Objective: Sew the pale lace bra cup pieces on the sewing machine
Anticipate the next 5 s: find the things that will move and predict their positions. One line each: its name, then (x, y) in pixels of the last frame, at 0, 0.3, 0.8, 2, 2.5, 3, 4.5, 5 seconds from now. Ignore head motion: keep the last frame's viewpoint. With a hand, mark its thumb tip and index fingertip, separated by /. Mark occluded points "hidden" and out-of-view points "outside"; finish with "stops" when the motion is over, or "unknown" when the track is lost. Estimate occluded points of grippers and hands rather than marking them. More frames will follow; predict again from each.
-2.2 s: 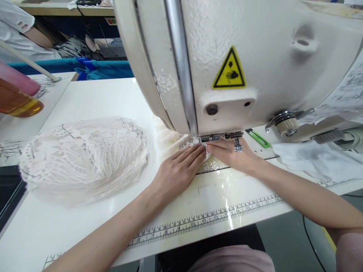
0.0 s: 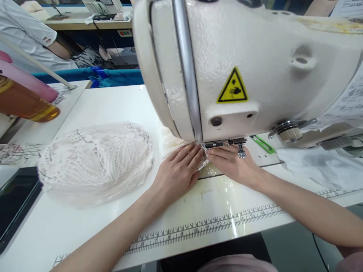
pale lace bra cup piece: (180, 148) (182, 149) (183, 147) (177, 141) (177, 141) (177, 140) (177, 140) (180, 138)
left hand: (198, 166)/(204, 151) (199, 167)/(206, 152) (198, 168)/(209, 156) (196, 165)/(202, 151) (199, 167)/(203, 152) (201, 165)/(204, 149) (200, 161)/(199, 147) (191, 156)/(187, 139)
right hand: (219, 156)/(210, 159) (220, 152)/(213, 154) (221, 152)/(210, 154) (216, 156)/(206, 158) (222, 153)/(210, 154) (222, 150)/(209, 149) (207, 161)/(204, 149) (214, 153)/(213, 151)

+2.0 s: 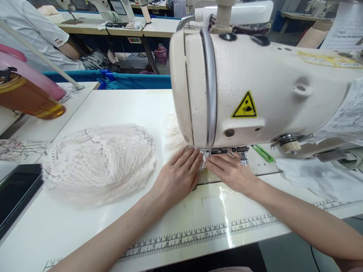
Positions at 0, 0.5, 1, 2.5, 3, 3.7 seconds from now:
pale lace bra cup piece: (101, 163) (101, 163) (101, 163) (101, 163) (101, 163) (198, 192)
left hand: (198, 170)/(204, 156) (201, 172)/(205, 157) (203, 170)/(207, 155) (203, 166)/(202, 153) (194, 161)/(191, 144) (208, 210)/(216, 207)
right hand: (218, 162)/(208, 163) (224, 159)/(212, 159) (224, 156)/(211, 154) (209, 167)/(207, 155) (217, 159)/(215, 156) (220, 157)/(216, 153)

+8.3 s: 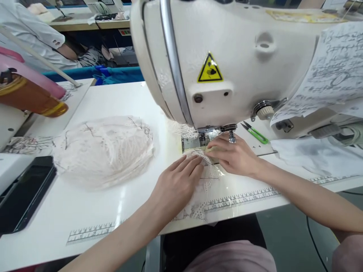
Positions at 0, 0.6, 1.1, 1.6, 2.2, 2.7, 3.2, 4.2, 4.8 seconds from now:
pale lace bra cup piece: (194, 180) (195, 165) (194, 163) (193, 162) (189, 157) (189, 145) (189, 149) stops
left hand: (195, 173)/(204, 167) (198, 157)/(205, 144) (199, 154)/(204, 141) (199, 154)/(204, 141) (173, 190)/(185, 186) (183, 152)/(195, 155) (191, 155)/(203, 145) (193, 158)/(205, 143) (184, 156)/(203, 147)
right hand: (220, 153)/(207, 156) (218, 147)/(209, 151) (217, 146)/(207, 145) (220, 146)/(209, 145) (221, 154)/(204, 155) (208, 155)/(203, 154) (211, 149)/(204, 154) (214, 145)/(208, 151) (207, 151)/(200, 153)

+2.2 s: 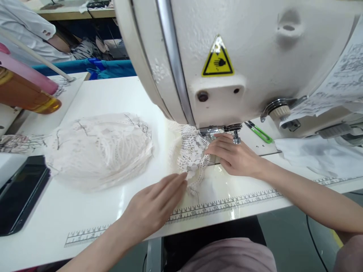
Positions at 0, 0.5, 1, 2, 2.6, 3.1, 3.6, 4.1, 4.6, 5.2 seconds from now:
pale lace bra cup piece: (190, 157) (190, 144) (190, 148) (191, 148) (189, 148) (187, 146) (188, 144) (189, 144) (191, 143) (189, 140)
left hand: (173, 193)/(186, 188) (184, 153)/(196, 155) (192, 155)/(204, 145) (194, 158)/(206, 143) (185, 156)/(204, 147) (186, 156)/(201, 143) (192, 156)/(198, 141) (195, 158)/(200, 142) (197, 157)/(202, 142) (196, 156)/(205, 151)
right hand: (223, 155)/(206, 155) (210, 155)/(204, 154) (213, 149)/(206, 154) (216, 145)/(210, 151) (208, 151)/(201, 153) (207, 152)/(200, 154) (210, 149)/(204, 154) (214, 147)/(207, 149) (217, 144)/(210, 146) (218, 143)/(210, 146)

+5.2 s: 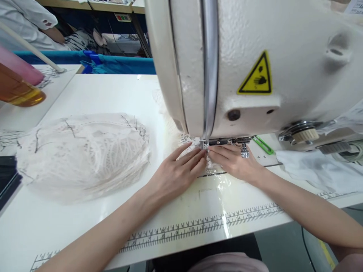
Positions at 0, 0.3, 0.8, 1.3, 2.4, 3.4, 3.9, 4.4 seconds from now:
left hand: (198, 165)/(208, 160) (196, 163)/(202, 162) (192, 168)/(196, 169) (197, 171)/(192, 178) (197, 172)/(205, 151) (203, 170)/(207, 148) (202, 167)/(207, 160) (199, 162)/(201, 159)
right hand: (222, 152)/(213, 155) (217, 156)/(207, 158) (207, 168)/(206, 170) (206, 171)/(206, 180) (205, 173)/(203, 176) (220, 156)/(215, 161) (218, 160)/(212, 165) (214, 158)/(205, 162)

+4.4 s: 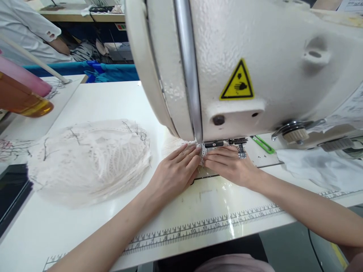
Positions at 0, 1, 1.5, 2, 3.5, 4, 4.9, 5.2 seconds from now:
left hand: (198, 164)/(201, 161) (198, 164)/(204, 152) (200, 163)/(205, 151) (199, 161)/(206, 150) (199, 162)/(204, 150) (200, 161)/(204, 147) (198, 162)/(200, 150) (173, 159)/(176, 146)
right hand: (213, 159)/(205, 164) (215, 151)/(207, 153) (214, 148)/(206, 148) (214, 145)/(206, 147) (210, 161)/(205, 151) (209, 160)/(205, 149) (215, 159)/(208, 146) (215, 159)/(210, 148)

